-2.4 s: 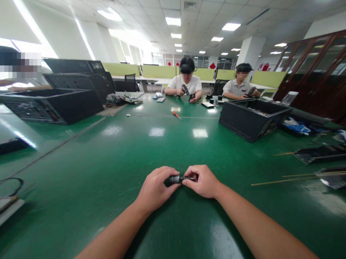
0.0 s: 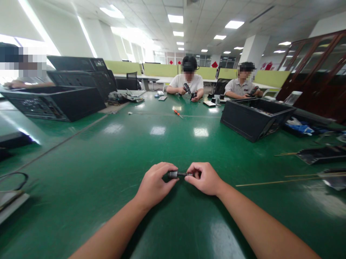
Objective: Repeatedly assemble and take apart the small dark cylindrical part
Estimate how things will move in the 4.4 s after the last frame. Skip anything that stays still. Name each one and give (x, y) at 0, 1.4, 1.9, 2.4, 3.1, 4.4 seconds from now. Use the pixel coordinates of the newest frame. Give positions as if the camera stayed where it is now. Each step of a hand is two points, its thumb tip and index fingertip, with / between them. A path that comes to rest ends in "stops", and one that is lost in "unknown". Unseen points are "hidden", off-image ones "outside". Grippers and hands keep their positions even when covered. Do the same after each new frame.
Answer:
dark cylindrical part with shaft: (173, 175) (171, 172) (168, 170) (169, 169) (166, 167) (1, 249)
small metal coil spring: (188, 174) (190, 171) (191, 169) (192, 169) (194, 164) (191, 163)
left hand: (175, 177)/(177, 171) (174, 174)/(175, 168) (172, 172)/(173, 166) (171, 171)/(173, 165) (170, 169)/(171, 160) unknown
right hand: (186, 179)/(189, 178) (188, 175)/(189, 174) (188, 173)/(188, 172) (188, 173)/(189, 171) (191, 168)/(191, 167) (191, 167)/(187, 167)

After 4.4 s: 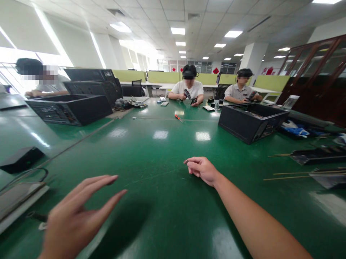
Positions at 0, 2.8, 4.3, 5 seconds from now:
dark cylindrical part with shaft: hidden (105, 170) (175, 173) (174, 172)
small metal coil spring: hidden (100, 164) (185, 172) (186, 171)
right hand: (186, 164)/(183, 165) (188, 166)/(182, 164) (183, 176)/(181, 174) (183, 175)/(183, 175)

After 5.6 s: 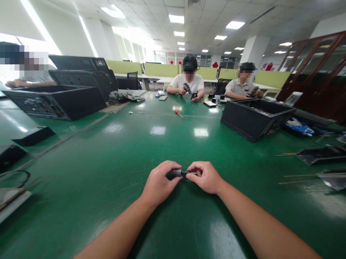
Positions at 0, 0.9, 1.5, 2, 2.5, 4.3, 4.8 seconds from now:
small metal coil spring: (190, 172) (192, 171) (192, 170) (193, 170) (193, 170) (196, 160) (195, 161)
right hand: (187, 176)/(188, 175) (189, 175)/(189, 175) (189, 174)/(189, 174) (190, 173)/(190, 173) (190, 174)/(191, 173) (194, 160)/(193, 159) (193, 161)/(191, 160)

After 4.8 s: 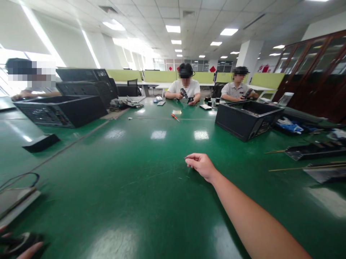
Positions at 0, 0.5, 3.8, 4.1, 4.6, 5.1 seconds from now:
small metal coil spring: (187, 160) (184, 173) hidden hidden hidden hidden
dark cylindrical part with shaft: hidden hidden hidden (169, 160) (173, 166) (175, 167)
small metal coil spring: hidden hidden hidden (176, 158) (183, 165) (185, 166)
right hand: (185, 161)/(184, 160) (186, 175)/(181, 175) (186, 169)/(180, 164) (183, 169)/(183, 157) (182, 173)/(181, 165) (181, 170)/(180, 167)

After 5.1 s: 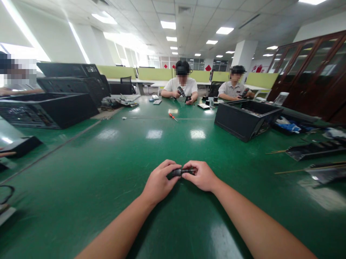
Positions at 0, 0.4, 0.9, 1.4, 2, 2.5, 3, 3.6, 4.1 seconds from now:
dark cylindrical part with shaft: (176, 172) (177, 172) (176, 172) (176, 171) (175, 171) (174, 170) (173, 169) stops
left hand: (178, 175)/(182, 169) (178, 175)/(182, 169) (177, 174)/(182, 168) (177, 174)/(181, 168) (176, 174)/(180, 167) (176, 173)/(180, 166) (174, 171)/(179, 165) (173, 170)/(177, 164) (172, 170)/(175, 164)

